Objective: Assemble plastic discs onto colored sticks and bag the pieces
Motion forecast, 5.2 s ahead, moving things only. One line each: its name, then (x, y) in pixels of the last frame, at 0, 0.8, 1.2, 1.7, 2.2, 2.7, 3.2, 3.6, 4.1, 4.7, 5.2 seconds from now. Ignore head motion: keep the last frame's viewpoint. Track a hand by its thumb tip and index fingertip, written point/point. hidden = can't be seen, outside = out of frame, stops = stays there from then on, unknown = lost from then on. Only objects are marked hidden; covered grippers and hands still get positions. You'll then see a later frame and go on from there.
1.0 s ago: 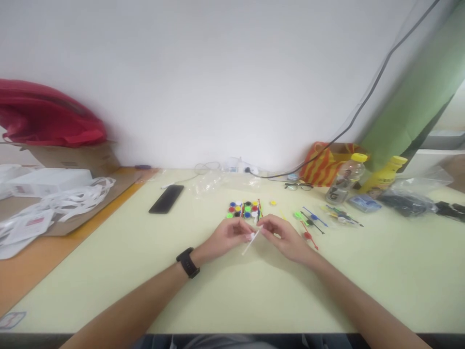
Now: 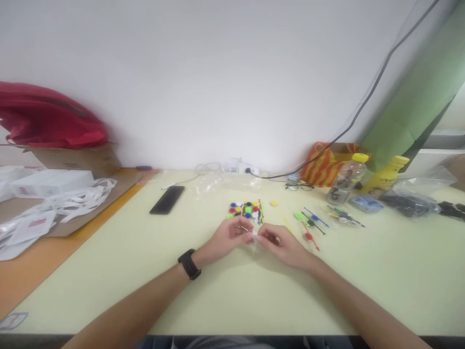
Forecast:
right hand: (257, 237)/(262, 245) (266, 231)/(277, 244) (257, 236)/(261, 245) (267, 231)/(263, 224) (258, 237)/(266, 246) (258, 236)/(262, 243) (276, 221)/(290, 242) (255, 238)/(259, 241) (272, 225)/(287, 255) (257, 236)/(258, 236) (267, 221)/(264, 229)

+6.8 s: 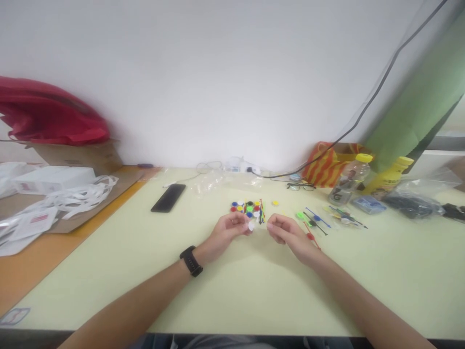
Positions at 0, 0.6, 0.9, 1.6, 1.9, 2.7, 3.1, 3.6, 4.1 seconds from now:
white disc-and-stick spinner: (251, 226) (251, 227) (251, 227) (251, 227) (253, 232) (280, 221) (295, 213) hidden hidden
left hand: (251, 227)/(250, 225) (250, 226)/(251, 222) (250, 226)/(250, 223) (249, 226)/(250, 222) (254, 230)/(255, 228) (255, 231)/(258, 233) (256, 232)/(257, 236) stops
right hand: (267, 225)/(272, 233) (270, 221)/(271, 223) (271, 221)/(275, 221) (269, 230)/(273, 222) (262, 239)/(260, 231) (277, 222)/(275, 224) (299, 216)/(295, 215) (292, 219)/(288, 223) (289, 216)/(286, 218)

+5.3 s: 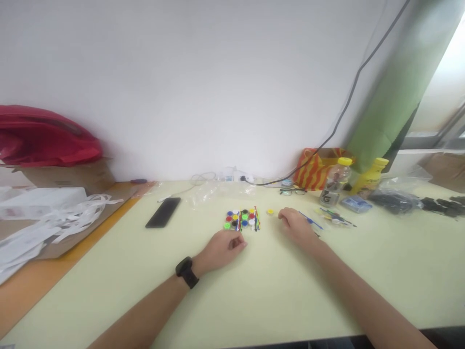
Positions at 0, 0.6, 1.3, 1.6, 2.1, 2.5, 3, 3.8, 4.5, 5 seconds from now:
yellow plastic disc: (270, 211) (247, 251) (247, 249) (247, 247) (245, 250) (244, 248) (245, 245) (249, 248) (249, 239) (249, 238)
yellow plastic stick: hidden (255, 248) (258, 234) (249, 241) (249, 244) (251, 246) (267, 239) (254, 249) (249, 251) (249, 243)
left hand: (245, 245)/(241, 251) (252, 260)/(250, 250) (254, 260)/(253, 254) (255, 260)/(254, 253) (250, 246)/(249, 254) (249, 244)/(250, 253) (246, 239)/(251, 246) (254, 255)/(257, 251) (248, 245)/(249, 238) (248, 244)/(248, 239)
right hand: (287, 221)/(280, 223) (270, 245)/(271, 252) (260, 240)/(265, 249) (257, 245)/(252, 246) (253, 255)/(249, 250) (256, 251)/(252, 243) (261, 240)/(259, 242) (257, 251)/(256, 254) (268, 239)/(261, 219) (256, 250)/(266, 257)

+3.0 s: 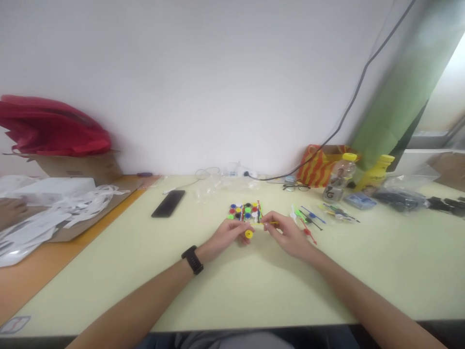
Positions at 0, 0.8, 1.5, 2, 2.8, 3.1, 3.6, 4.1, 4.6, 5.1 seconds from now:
yellow plastic stick: (270, 224) (258, 234) (252, 235) (253, 228) (253, 227) (254, 228) stops
left hand: (250, 224)/(255, 232) (258, 238)/(261, 236) (252, 229)/(253, 224) stops
right hand: (265, 225)/(262, 227) (261, 235)/(260, 238) (272, 223)/(266, 205) (260, 232)/(269, 241) (266, 235)/(281, 262) (260, 231)/(260, 228) (264, 231)/(267, 234) (258, 235)/(262, 239) (258, 233)/(261, 240) (270, 230)/(287, 257)

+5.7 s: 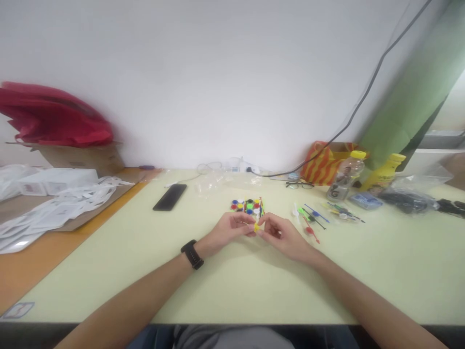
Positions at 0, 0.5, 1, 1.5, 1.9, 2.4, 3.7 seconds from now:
yellow plastic disc: (257, 228) (253, 221) (254, 223) (253, 223) (258, 229) (242, 250) (242, 250)
yellow plastic stick: (257, 228) (253, 223) (254, 228) (253, 225) (258, 232) (244, 254) (244, 254)
green disc-and-stick spinner: (302, 211) (302, 211) (302, 211) (302, 211) (302, 211) (302, 211) (251, 246)
left hand: (256, 228)/(256, 224) (252, 222)/(253, 219) (253, 224)/(254, 220) (254, 224)/(254, 221) (258, 231)/(259, 228) (245, 230)/(253, 219) (256, 237)/(263, 221)
right hand: (259, 231)/(260, 229) (267, 226)/(282, 246) (265, 227)/(263, 203) (262, 231)/(278, 240) (258, 234)/(266, 243) (265, 230)/(268, 231) (257, 257)/(242, 238)

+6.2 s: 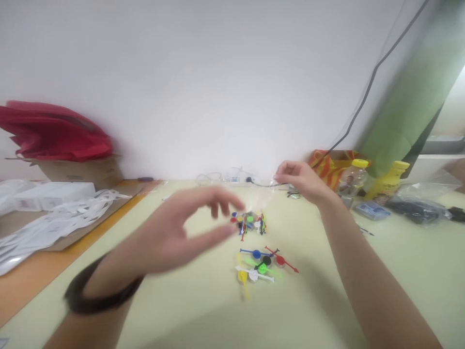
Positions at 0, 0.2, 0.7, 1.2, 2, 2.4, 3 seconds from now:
small clear plastic bag: (262, 199) (253, 205) (250, 201) (248, 191) (251, 202) (250, 209) (250, 212)
left hand: (234, 213)/(242, 195) (248, 192)/(249, 172) (247, 195)/(242, 197) (241, 185)/(239, 188) (220, 171)/(254, 190) (246, 199)/(270, 202) (250, 209)/(269, 205)
right hand: (275, 179)/(279, 178) (263, 199)/(264, 190) (261, 188)/(256, 174) (266, 206)/(256, 193) (267, 187)/(268, 187) (262, 187)/(264, 187) (282, 175)/(262, 200)

